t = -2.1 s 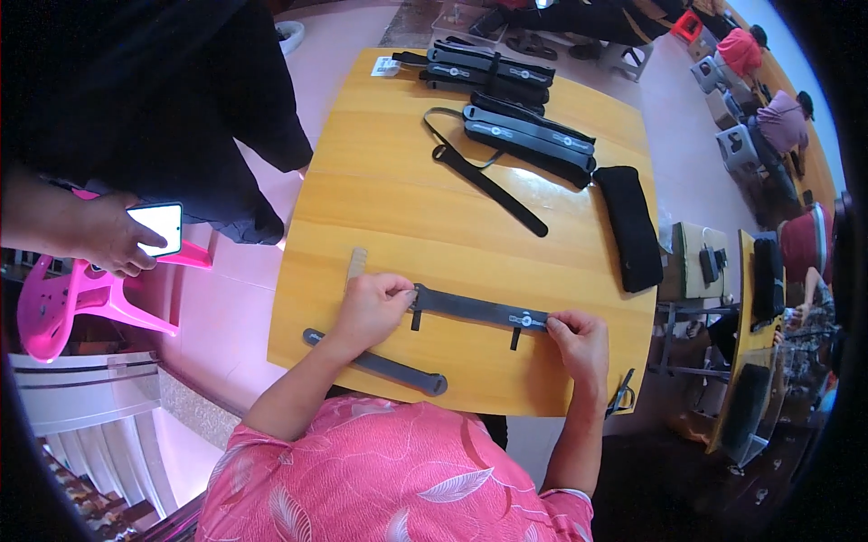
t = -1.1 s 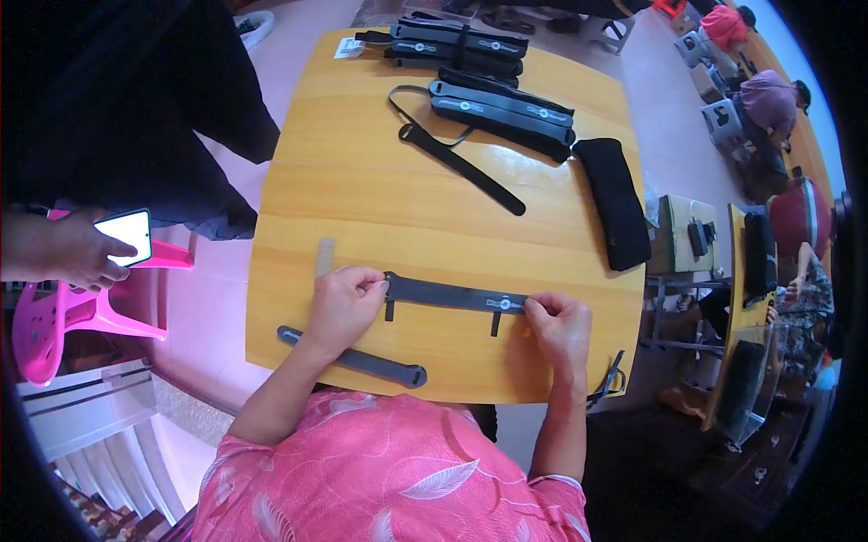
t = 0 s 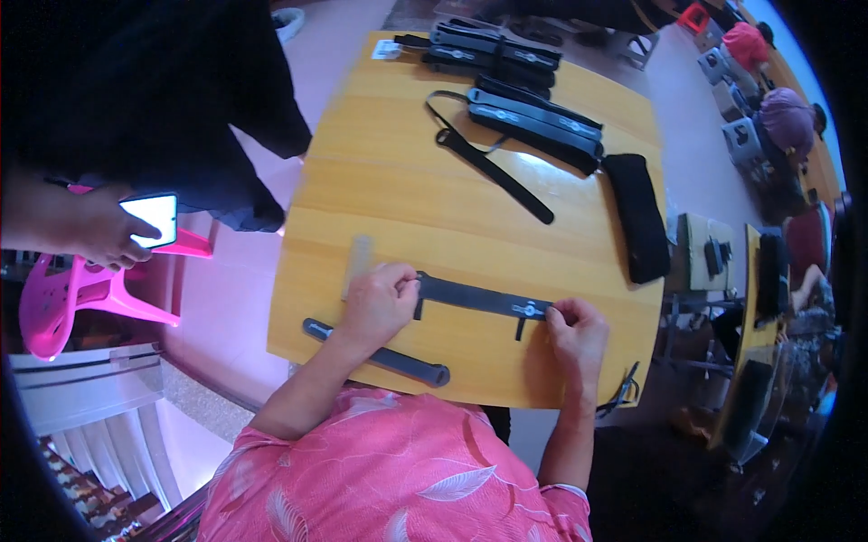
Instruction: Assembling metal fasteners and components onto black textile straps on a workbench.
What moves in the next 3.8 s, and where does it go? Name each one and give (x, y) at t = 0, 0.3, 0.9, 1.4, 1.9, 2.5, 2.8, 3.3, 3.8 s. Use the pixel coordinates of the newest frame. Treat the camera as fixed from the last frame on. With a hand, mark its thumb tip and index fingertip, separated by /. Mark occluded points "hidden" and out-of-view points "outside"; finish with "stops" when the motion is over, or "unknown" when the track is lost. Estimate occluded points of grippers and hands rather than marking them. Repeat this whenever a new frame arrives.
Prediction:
black and gray strap with logo: (498, 175) (498, 175) (498, 175) (498, 175) (458, 222) (488, 219) (511, 192) (509, 339) (460, 378)
curled gray strap: (441, 119) (441, 119) (441, 119) (441, 119) (476, 214) (477, 203) (478, 104) (469, 94) (469, 94)
left hand: (412, 283)/(409, 279) (404, 284)/(398, 280) (429, 334)/(435, 301) (420, 329)/(424, 298) (389, 277)/(386, 250) (459, 158)/(487, 149) (467, 119)/(468, 124) (385, 188)/(396, 180) (407, 382)/(412, 370)
right hand: (553, 309)/(554, 311) (548, 308)/(555, 309) (537, 315)/(548, 306) (570, 299)/(577, 285) (499, 272)/(498, 266) (536, 252)/(536, 252) (537, 246)/(540, 245) (550, 358)/(558, 347) (528, 390)/(534, 378)

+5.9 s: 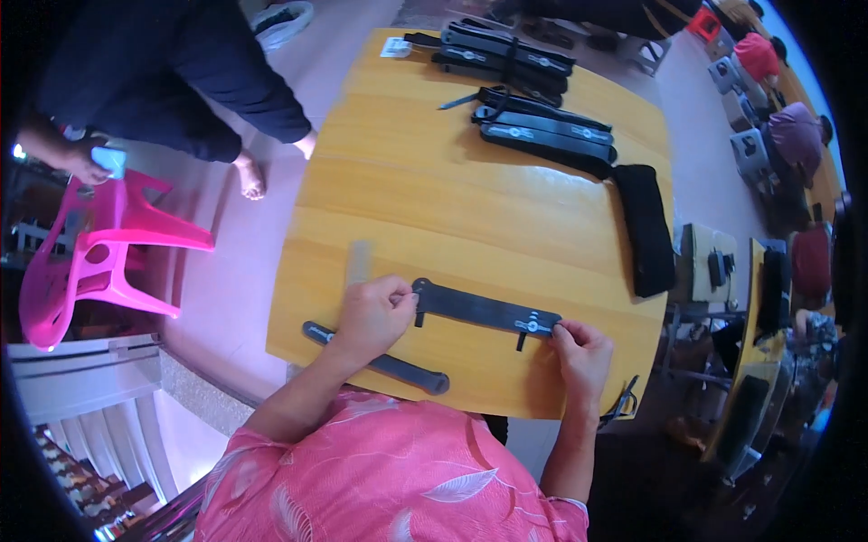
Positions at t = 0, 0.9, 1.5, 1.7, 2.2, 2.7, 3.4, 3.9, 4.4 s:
black and gray strap with logo: (483, 314) (484, 314) (478, 313) (483, 310) (475, 320) (457, 334) stops
stack of gray logo straps: (378, 362) (378, 362) (378, 362) (378, 362) (378, 362) (361, 350) (394, 404) (394, 413) (402, 421)
left hand: (411, 298)/(406, 297) (407, 296)/(403, 295) (409, 293)/(403, 288) (392, 289)/(390, 275) (421, 337)/(421, 300) (293, 317)/(284, 293) (369, 376)/(367, 344) (385, 390)/(382, 359) (388, 392)/(388, 373)
right hand: (559, 328)/(556, 325) (556, 326)/(555, 326) (554, 322)/(565, 323) (560, 327)/(570, 328) (504, 356)/(529, 315) (385, 373)/(380, 349) (391, 375)/(387, 360) (392, 373)/(394, 359) (404, 380)/(404, 366)

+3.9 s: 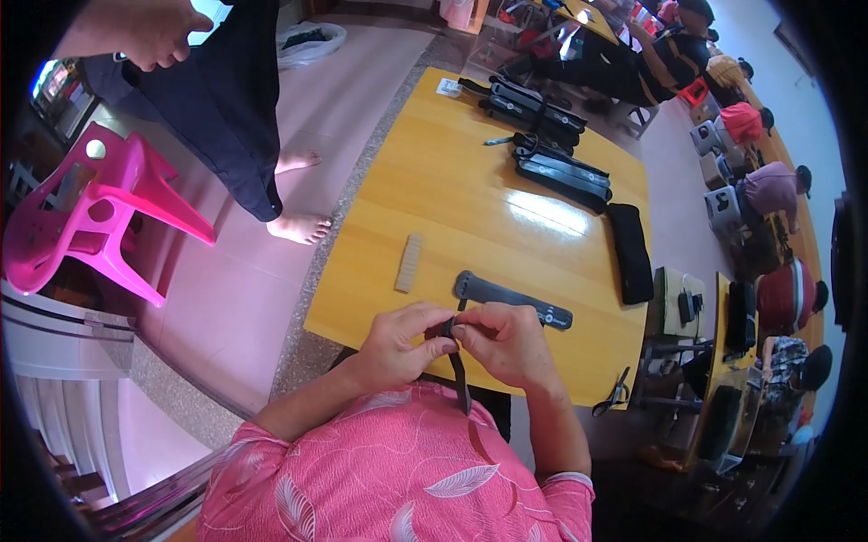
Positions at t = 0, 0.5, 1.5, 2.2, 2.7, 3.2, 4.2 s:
stack of gray logo straps: (458, 369) (464, 377) (476, 382) (470, 380) (485, 380) (363, 327) (449, 364)
black strap with slotted end: hidden hidden hidden hidden (509, 356) (676, 271) (518, 191)
left hand: (452, 349)/(454, 318) (453, 352)/(462, 328) (468, 343)/(475, 333) (441, 315)/(452, 307) (436, 336)/(441, 318) (293, 289)/(293, 275) (411, 337)/(418, 322)
right hand: (461, 331)/(462, 321) (468, 340)/(465, 331) (484, 347)/(485, 351) (482, 343)/(486, 351) (546, 359)/(550, 365) (700, 276)/(695, 275) (568, 236)/(566, 243)

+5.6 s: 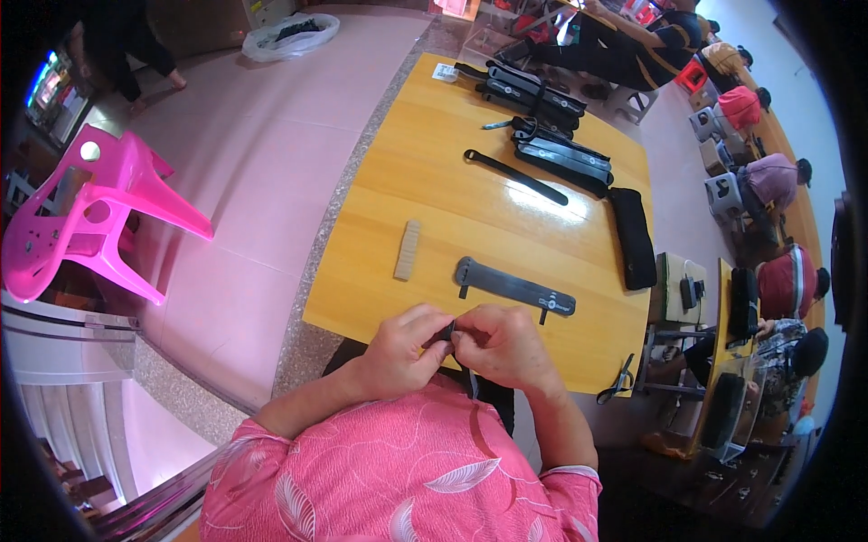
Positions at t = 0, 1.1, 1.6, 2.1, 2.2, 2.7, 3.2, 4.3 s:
stack of gray logo straps: (467, 374) (467, 373) (473, 373) (476, 379) (473, 379) (475, 385) (454, 378) (436, 344)
left hand: (447, 346)/(455, 326) (455, 350)/(464, 328) (461, 357)/(467, 337) (462, 343)/(468, 331) (459, 345)/(466, 335) (455, 355)/(468, 343) (423, 328)/(432, 327) (370, 275)/(378, 296)
right hand: (462, 336)/(460, 329) (469, 341)/(466, 335) (478, 348)/(479, 350) (475, 346)/(477, 353) (475, 347)/(476, 353) (473, 353)/(473, 356) (483, 362)/(493, 368) (499, 365)/(500, 382)

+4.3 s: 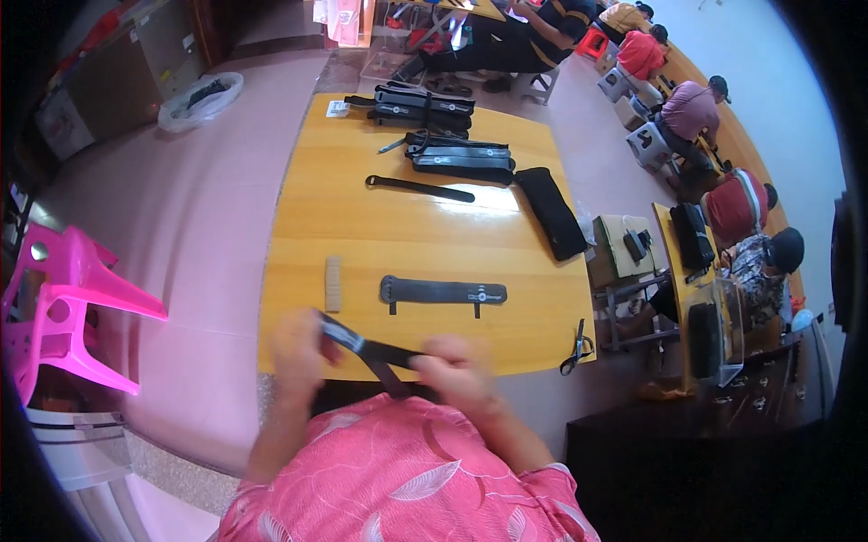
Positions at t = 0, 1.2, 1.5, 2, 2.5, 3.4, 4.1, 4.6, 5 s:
stack of gray logo straps: (374, 360) (396, 349) (405, 353) (403, 345) (395, 368) (402, 375) stops
black strap with slotted end: (393, 355) (424, 212) stops
left hand: (301, 314)/(314, 331) (346, 353)/(353, 337) (357, 353)/(364, 340) (372, 345)/(372, 323) (373, 351)/(365, 324) (389, 352)/(390, 326) (404, 353)/(406, 328) (404, 354)/(404, 331) (399, 354)/(399, 329)
right hand: (437, 365)/(443, 380) (475, 213)/(483, 220) (477, 212)/(488, 222) (390, 359)/(386, 335) (385, 343)/(383, 330) (394, 343)/(394, 337) (416, 340)/(411, 336) (411, 346)/(408, 337) (404, 344)/(404, 338)

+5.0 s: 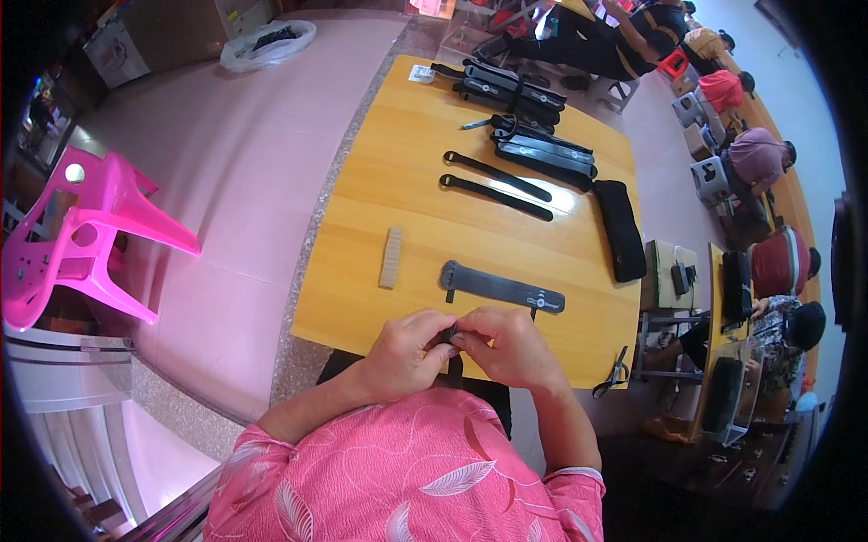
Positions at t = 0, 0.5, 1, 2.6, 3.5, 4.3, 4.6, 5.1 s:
stack of gray logo straps: (454, 369) (454, 373) (460, 379) (281, 268) (422, 345) (450, 359) stops
black strap with slotted end: hidden hidden hidden (652, 352) (591, 244) stops
left hand: (449, 349)/(456, 324) (449, 352)/(459, 330) (459, 368)/(464, 349) (222, 262)/(234, 271) (361, 308)/(374, 311) (421, 326)/(429, 305) (426, 320)/(434, 304) (430, 330)/(439, 311)
right hand: (459, 341)/(460, 334) (466, 344)/(465, 341) (468, 356)/(473, 364) (703, 369)/(700, 368) (615, 289)/(598, 304) (439, 337)/(433, 329) (444, 324)/(445, 313) (446, 327)/(446, 319)

